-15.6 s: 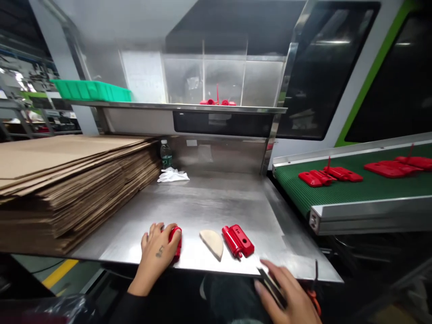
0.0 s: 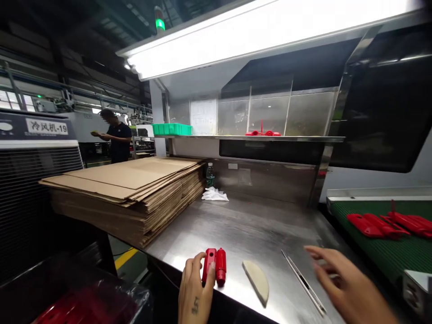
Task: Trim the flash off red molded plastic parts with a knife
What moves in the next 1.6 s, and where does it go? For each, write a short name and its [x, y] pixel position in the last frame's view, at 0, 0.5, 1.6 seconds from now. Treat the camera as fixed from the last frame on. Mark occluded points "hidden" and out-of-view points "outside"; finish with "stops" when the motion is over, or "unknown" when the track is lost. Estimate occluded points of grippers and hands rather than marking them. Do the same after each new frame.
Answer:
red molded plastic part: [214, 266] [211, 270] [224, 316]
trimming knife with pale handle: [304, 283] [302, 269] [276, 317]

